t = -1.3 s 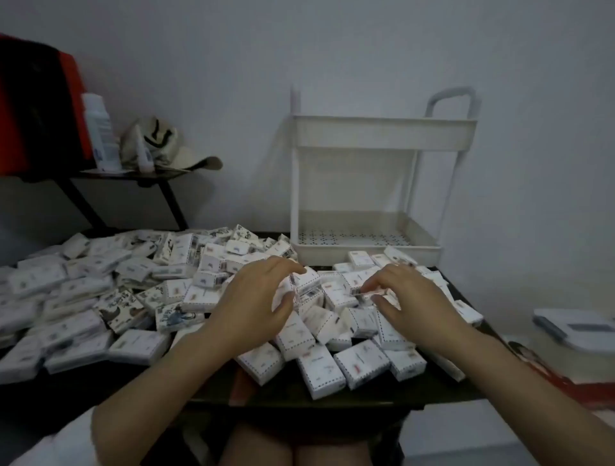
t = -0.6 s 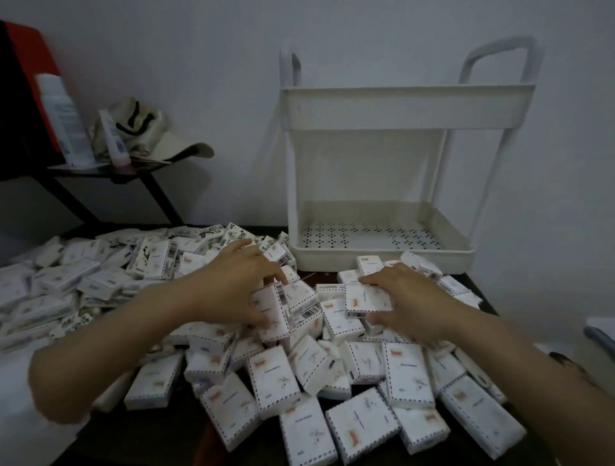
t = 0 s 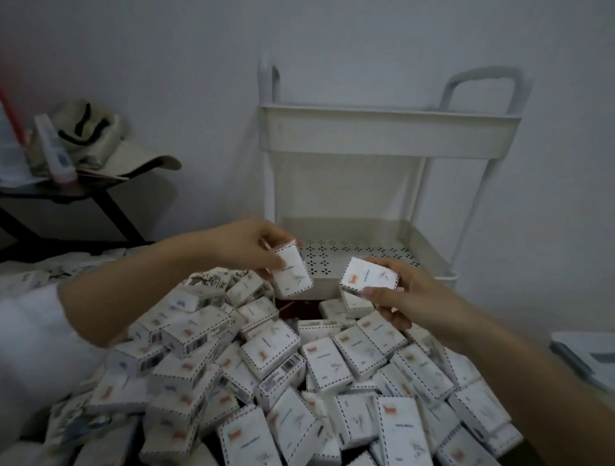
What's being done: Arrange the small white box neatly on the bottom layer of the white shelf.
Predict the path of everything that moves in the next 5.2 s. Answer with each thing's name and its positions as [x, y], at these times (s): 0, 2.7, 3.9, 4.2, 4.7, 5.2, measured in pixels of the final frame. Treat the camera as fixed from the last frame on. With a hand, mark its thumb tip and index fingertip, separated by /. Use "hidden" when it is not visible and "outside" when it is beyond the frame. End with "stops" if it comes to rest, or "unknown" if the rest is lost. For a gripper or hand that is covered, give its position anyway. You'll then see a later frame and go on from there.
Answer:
small white box: [369, 279] [290, 261] stops
small white box: [270, 348] [276, 355] [315, 231] [294, 249] [291, 251] [287, 253]
small white box: [327, 364] [327, 364] [324, 348] [328, 302] [333, 241] [293, 244]
left hand: [284, 263]/[301, 252] [271, 340]/[285, 321] [314, 215]/[330, 209] [295, 235]/[303, 230] [291, 243]/[290, 244] [287, 217]/[299, 224]
right hand: [362, 291]/[357, 264] [293, 250]/[295, 243] [315, 348]/[311, 322] [322, 303]/[320, 282] [338, 239]/[342, 225] [296, 247]/[293, 243]

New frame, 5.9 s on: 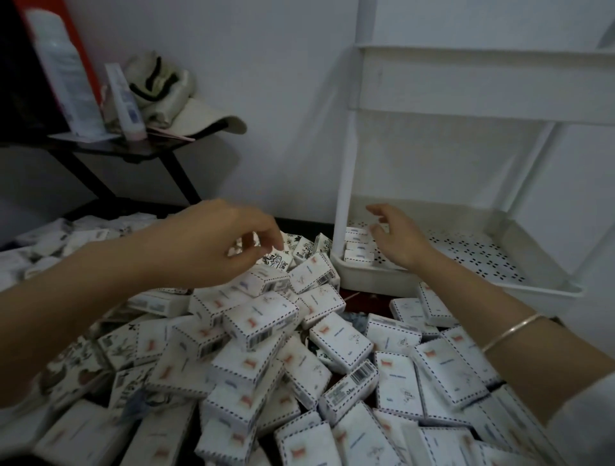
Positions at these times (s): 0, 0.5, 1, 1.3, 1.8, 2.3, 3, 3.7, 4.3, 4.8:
small white box: [261, 281] [254, 268] [277, 265] [301, 253] [399, 221] [406, 197] hidden hidden [356, 224] [356, 224]
small white box: [260, 318] [250, 322] [274, 333] [332, 305] [445, 259] [431, 232] [407, 226] [381, 221] [358, 217] [358, 217]
small white box: [312, 273] [312, 273] [312, 273] [312, 273] [312, 273] [312, 273] [312, 273] [312, 273] [322, 268] [336, 271]
left hand: [269, 247]/[285, 248] [270, 277]/[262, 255] [270, 279]/[281, 236] [284, 263]/[299, 225] [388, 223]/[400, 200] [413, 206]/[392, 187] [371, 222]/[358, 219] [372, 213]/[396, 226] [311, 279]/[319, 252] [332, 276]/[334, 251]
right hand: [374, 225]/[369, 208] [245, 307]/[254, 290] [264, 353]/[253, 295] [320, 315]/[324, 288] [428, 256]/[429, 249] [431, 245]/[438, 207] [410, 222]/[413, 204] [363, 228]/[360, 226] [400, 223]/[380, 220] [434, 293]/[428, 264]

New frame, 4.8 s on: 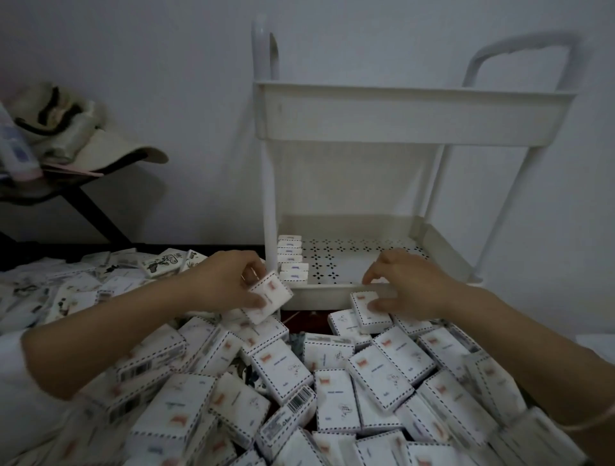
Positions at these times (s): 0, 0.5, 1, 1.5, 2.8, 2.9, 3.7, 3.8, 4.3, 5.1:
small white box: [267, 296] [285, 301] [289, 286] [327, 210] hidden hidden [289, 233] stops
small white box: [370, 311] [363, 313] [362, 313] [363, 259] [300, 218] [302, 220] [290, 228] stops
small white box: [328, 352] [328, 352] [328, 352] [328, 352] hidden hidden [333, 351] [333, 353] [322, 335] [318, 269]
small white box: [380, 377] [380, 377] [380, 377] [380, 377] [380, 377] [380, 377] [380, 377] [380, 377] [375, 378] [362, 341]
left hand: [266, 302]/[267, 275] [274, 306]/[287, 284] [287, 289]/[306, 259] [316, 207]/[330, 198] [293, 241]/[293, 238] [301, 239]/[302, 236] [334, 352]/[344, 333] [327, 356]/[336, 337] [315, 336]/[327, 324] [310, 253]/[321, 243]
right hand: [364, 302]/[358, 275] [355, 312]/[347, 285] [356, 323]/[343, 287] [358, 253]/[356, 239] [296, 224]/[295, 216] [294, 223]/[289, 221] [334, 254]/[317, 251] [346, 275]/[329, 274] [380, 384]/[352, 342] [358, 338]/[349, 310]

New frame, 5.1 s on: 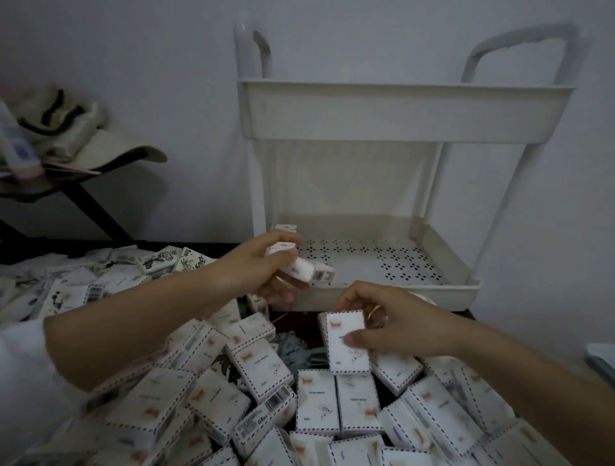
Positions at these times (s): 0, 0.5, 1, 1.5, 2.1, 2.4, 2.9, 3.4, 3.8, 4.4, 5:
small white box: [303, 267] [334, 186] hidden hidden hidden [288, 222] stops
small white box: [346, 341] [355, 276] [345, 227] [317, 216] [289, 221] stops
small white box: [339, 328] [339, 328] [339, 328] [339, 328] [339, 328] [339, 328] [340, 331] [336, 317] [325, 279] [289, 213] [291, 215]
small white box: hidden [399, 318] [399, 318] [399, 318] [399, 318] [399, 318] [399, 318] [414, 305] [395, 269] [354, 220] [310, 212]
small white box: hidden hidden hidden hidden hidden hidden [424, 308] [426, 307] [404, 268] [376, 217] [320, 213]
left hand: [296, 251]/[308, 242] [339, 187]/[329, 179] [301, 203]/[306, 191] [287, 225]/[283, 224] [300, 238]/[294, 226] [314, 266]/[317, 265] [345, 348]/[344, 308] [339, 352]/[340, 291] [337, 308]/[323, 262] [318, 226]/[318, 221] [306, 240]/[297, 210]
right hand: [341, 338]/[333, 309] [351, 270]/[340, 246] [344, 225]/[346, 213] [319, 214]/[315, 203] [301, 224]/[295, 220] [329, 226]/[312, 213] [414, 275]/[394, 275] [407, 322]/[395, 281] [381, 280]/[372, 255] [352, 216]/[361, 208] [308, 213]/[313, 207]

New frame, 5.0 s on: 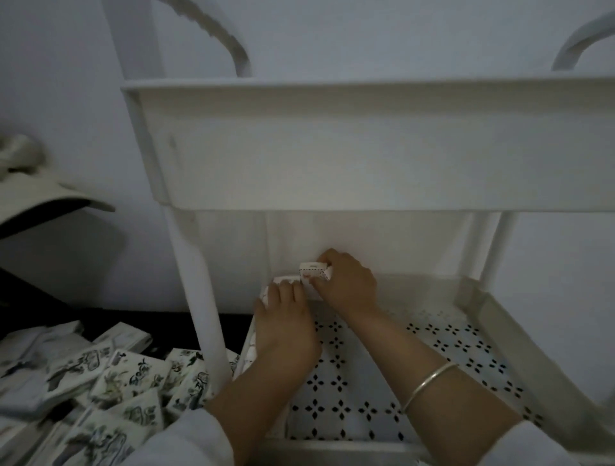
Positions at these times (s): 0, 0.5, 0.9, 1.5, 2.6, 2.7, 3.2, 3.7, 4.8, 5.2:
small white box: [286, 281] hidden hidden hidden hidden hidden hidden [279, 302] stops
small white box: [314, 271] [302, 278] [304, 283] [287, 279] stops
small white box: [328, 274] [319, 284] [322, 297] [339, 314] [319, 403] [313, 409] [312, 418] [311, 428] stops
small white box: outside outside outside outside outside outside outside outside [334, 361] [321, 380]
small white box: outside outside outside outside outside outside outside outside [428, 442] [374, 353]
left hand: [308, 318]/[296, 272] [307, 319]/[296, 281] [305, 318]/[285, 273] [319, 309]/[283, 272] [285, 394]/[316, 360] [273, 398]/[312, 367] outside outside [319, 351]/[339, 328] [314, 381]/[331, 366]
right hand: [312, 274]/[319, 263] [303, 279]/[308, 267] [306, 291]/[307, 291] [328, 292]/[317, 296] [318, 419]/[303, 356] [312, 414]/[297, 365] [387, 375]/[363, 342] outside/[458, 453] [431, 416]/[433, 392] [374, 344]/[368, 320]

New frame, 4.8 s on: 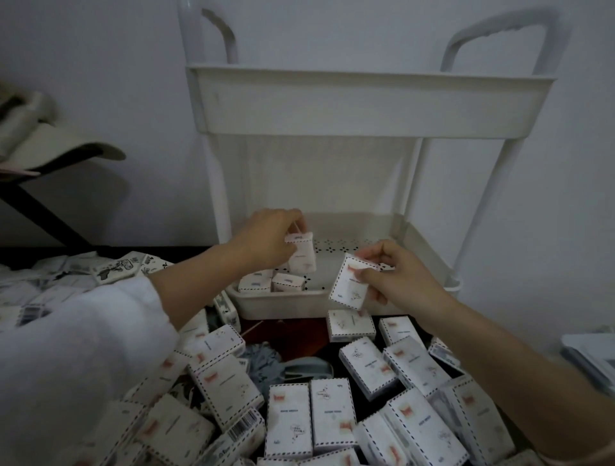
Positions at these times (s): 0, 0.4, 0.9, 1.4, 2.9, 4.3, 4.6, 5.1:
small white box: [301, 253] [293, 266] [287, 272] [287, 272] [287, 272] [287, 272] [287, 272] hidden
small white box: [354, 282] [326, 243] [295, 259] [284, 263] [284, 263] [284, 263] [284, 263] hidden
small white box: [332, 459] [332, 459] [332, 459] [332, 459] [302, 330] [294, 255] [286, 255] [286, 255]
small white box: outside outside outside outside [375, 359] [326, 241] [300, 231] [282, 248]
left hand: [291, 245]/[304, 231] [289, 264]/[299, 258] [265, 264]/[294, 264] [275, 341]/[293, 340] [299, 348]/[316, 320] [287, 250]/[291, 237] [280, 246]/[285, 247] [305, 293]/[316, 291]
right hand: [357, 270]/[358, 257] [326, 240]/[322, 226] [291, 261]/[281, 256] [298, 255]/[302, 229] [344, 385]/[346, 316] [321, 229]/[322, 216] [292, 232]/[293, 221] [294, 235]/[285, 236]

